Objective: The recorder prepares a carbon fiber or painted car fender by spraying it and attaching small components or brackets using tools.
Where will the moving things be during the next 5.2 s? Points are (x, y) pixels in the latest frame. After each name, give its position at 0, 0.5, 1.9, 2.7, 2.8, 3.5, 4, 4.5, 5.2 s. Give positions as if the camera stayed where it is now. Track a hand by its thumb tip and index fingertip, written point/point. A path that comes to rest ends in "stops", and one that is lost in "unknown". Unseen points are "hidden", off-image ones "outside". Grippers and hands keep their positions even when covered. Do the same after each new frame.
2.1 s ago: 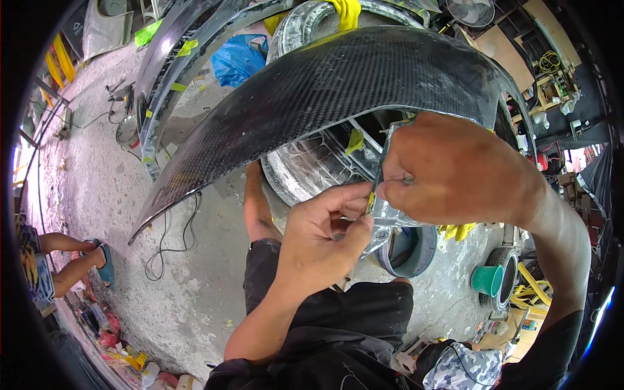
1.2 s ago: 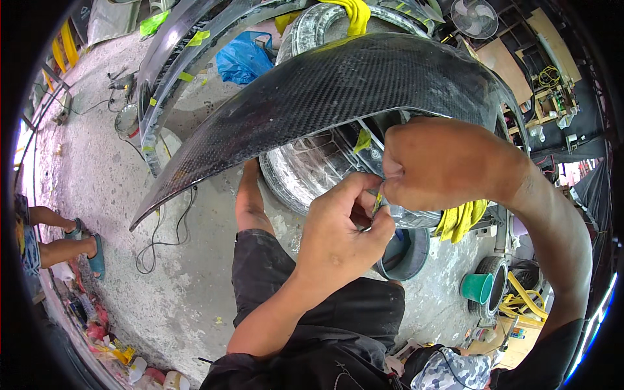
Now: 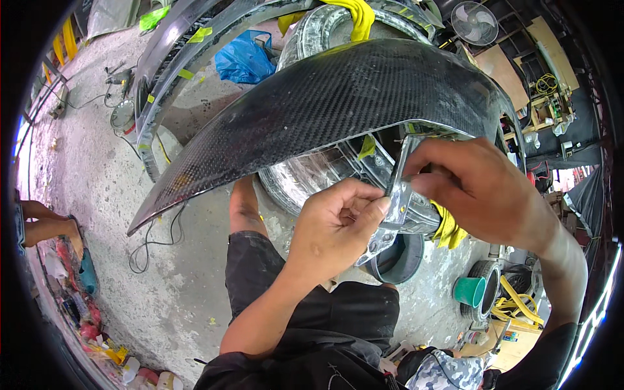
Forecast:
carbon fiber car fender: (333, 97) (334, 99) (331, 100) (327, 104) (327, 104) (330, 104) (328, 101) (324, 113) (321, 113)
utility knife with yellow-green handle: (421, 173) hidden hidden (392, 194) (395, 187) (395, 193) (441, 189) (457, 164) (457, 162)
left hand: (383, 202)/(383, 200) (391, 224)/(382, 192) (385, 227)/(382, 208) (384, 229)/(375, 218) (386, 229)/(377, 216) (385, 231)/(379, 214) (369, 206)/(375, 213) (387, 243)/(378, 212) (391, 234)/(385, 215)
right hand: (428, 184)/(429, 178) (421, 195)/(407, 190) (398, 203)/(392, 203) (395, 190)/(399, 191) (395, 191)/(399, 191) (396, 197)/(400, 190) (440, 205)/(418, 203) (414, 221)/(410, 220) (420, 223)/(398, 222)

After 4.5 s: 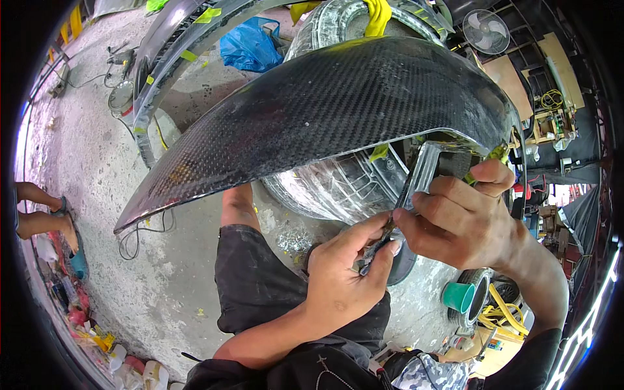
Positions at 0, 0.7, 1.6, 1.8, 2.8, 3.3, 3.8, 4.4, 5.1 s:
carbon fiber car fender: (333, 107) (331, 107) (347, 97) (347, 97) (360, 92) (351, 95) stops
utility knife with yellow-green handle: (472, 175) (470, 172) (436, 264) (426, 282) (508, 224) (506, 222) (428, 208) (433, 227) (437, 222)
left hand: (390, 250)/(383, 217) (397, 242)/(391, 221) (381, 217)/(380, 216) (350, 200)/(356, 209) (400, 233)/(404, 215) (397, 236)/(402, 221) (397, 236)/(401, 209) (402, 235)/(404, 214) unknown
right hand: (422, 230)/(419, 229) (427, 232)/(406, 230) (455, 246)/(461, 240) (410, 268)/(417, 250) (435, 238)/(439, 232) (435, 236)/(436, 237) (451, 231)/(451, 229) (432, 227)/(436, 229) (434, 225)/(437, 231)

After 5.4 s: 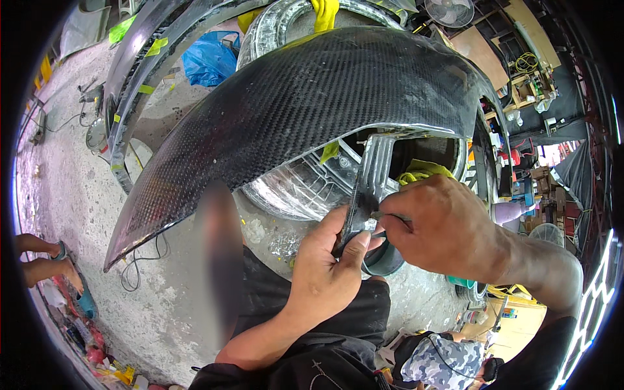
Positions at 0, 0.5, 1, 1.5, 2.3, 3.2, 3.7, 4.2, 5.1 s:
carbon fiber car fender: (298, 101) (303, 98) (301, 99) (303, 94) (381, 73) (396, 65) (395, 63) (381, 64) (417, 72)
utility knife with yellow-green handle: (400, 218) (421, 208) (408, 289) hidden hidden (358, 287) (334, 251) (363, 286) (335, 291)
left hand: (371, 233)/(370, 206) (366, 230)/(367, 203) (362, 227)/(362, 197) (339, 157)/(348, 163) (346, 254)/(351, 184) (313, 246)/(297, 225) (288, 234)/(278, 218) (324, 269)/(299, 234) (310, 253)/(302, 237)
right hand: (397, 220)/(403, 223) (417, 217)/(423, 216) (398, 297)/(394, 279) (371, 324)/(366, 316) (376, 327)/(374, 323) (359, 296)/(362, 278) (321, 251)/(317, 247) (350, 282)/(349, 288) (325, 287)/(324, 289)

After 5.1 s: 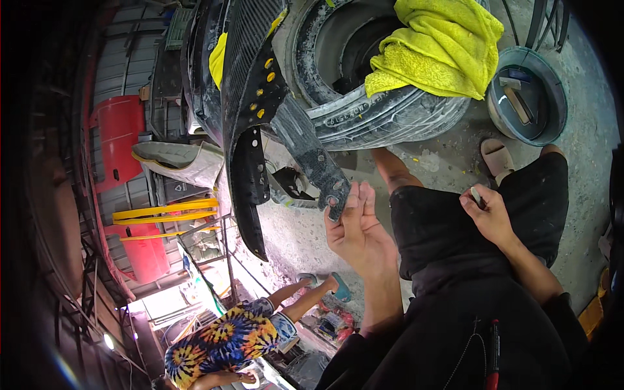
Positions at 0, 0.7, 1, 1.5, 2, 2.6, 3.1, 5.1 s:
carbon fiber car fender: (249, 44) (248, 52) (247, 52) (252, 51) (250, 66) (249, 73) (250, 59) (252, 43)
utility knife with yellow-green handle: (479, 199) (476, 199) (474, 198) (477, 199) (455, 175) (288, 116) (280, 113) hidden
left hand: (350, 201)/(339, 192) (352, 196)/(345, 187) (348, 201)/(352, 192) (351, 199)/(353, 192) (263, 179)/(254, 161) (253, 122)/(269, 117) (253, 119)/(277, 122) (266, 121)/(250, 100)
right hand: (464, 199)/(467, 202) (462, 201)/(465, 201) (462, 201)/(464, 201) (463, 201)/(466, 200) (454, 180)/(451, 184) (291, 116)/(300, 120) (281, 114)/(292, 118) unknown

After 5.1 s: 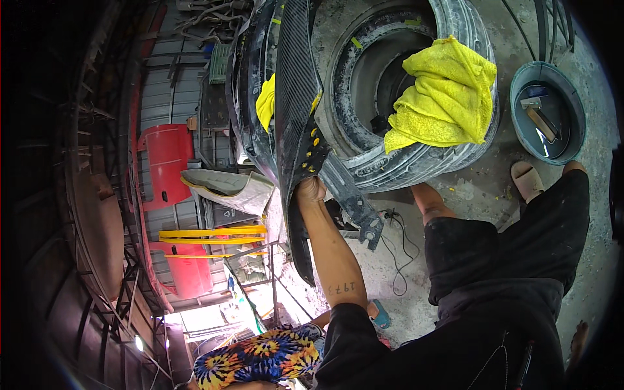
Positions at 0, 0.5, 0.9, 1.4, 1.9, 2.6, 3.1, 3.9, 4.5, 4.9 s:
carbon fiber car fender: (294, 97) (295, 101) (294, 94) (316, 98) (320, 100) (315, 101) (320, 101) (318, 85) (303, 98) (302, 111)
utility knife with yellow-green handle: hidden hidden hidden hidden hidden hidden hidden hidden (393, 97) (359, 89)
left hand: (311, 167)/(297, 147) (306, 173)/(300, 168) (303, 176)/(299, 171) (325, 162)/(318, 152) (354, 157)/(342, 143) (351, 151)/(336, 132) (345, 128)/(336, 116) (339, 112)/(329, 106) (333, 162)/(336, 154) (324, 173)/(341, 162)

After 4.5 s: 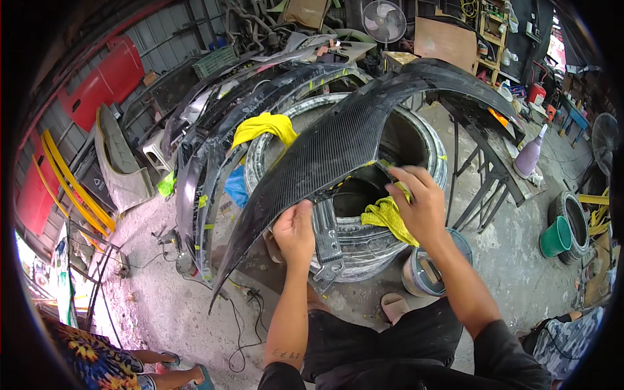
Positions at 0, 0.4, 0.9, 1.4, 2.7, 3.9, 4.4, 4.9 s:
utility knife with yellow-green handle: (401, 187) (379, 172) (400, 139) (394, 116) (423, 122) (416, 114) (418, 113) (415, 121)
left hand: (310, 205)/(309, 201) (299, 208)/(308, 210) (372, 245)/(376, 235) (362, 181)/(371, 175) (386, 174)/(378, 165) stops
right hand: (394, 187)/(394, 170) (381, 168)/(379, 161) (401, 146)/(401, 137) (381, 159)/(383, 153) (412, 154)/(411, 147) (405, 163)/(403, 159) (411, 164)/(395, 160) (414, 169)/(410, 168)

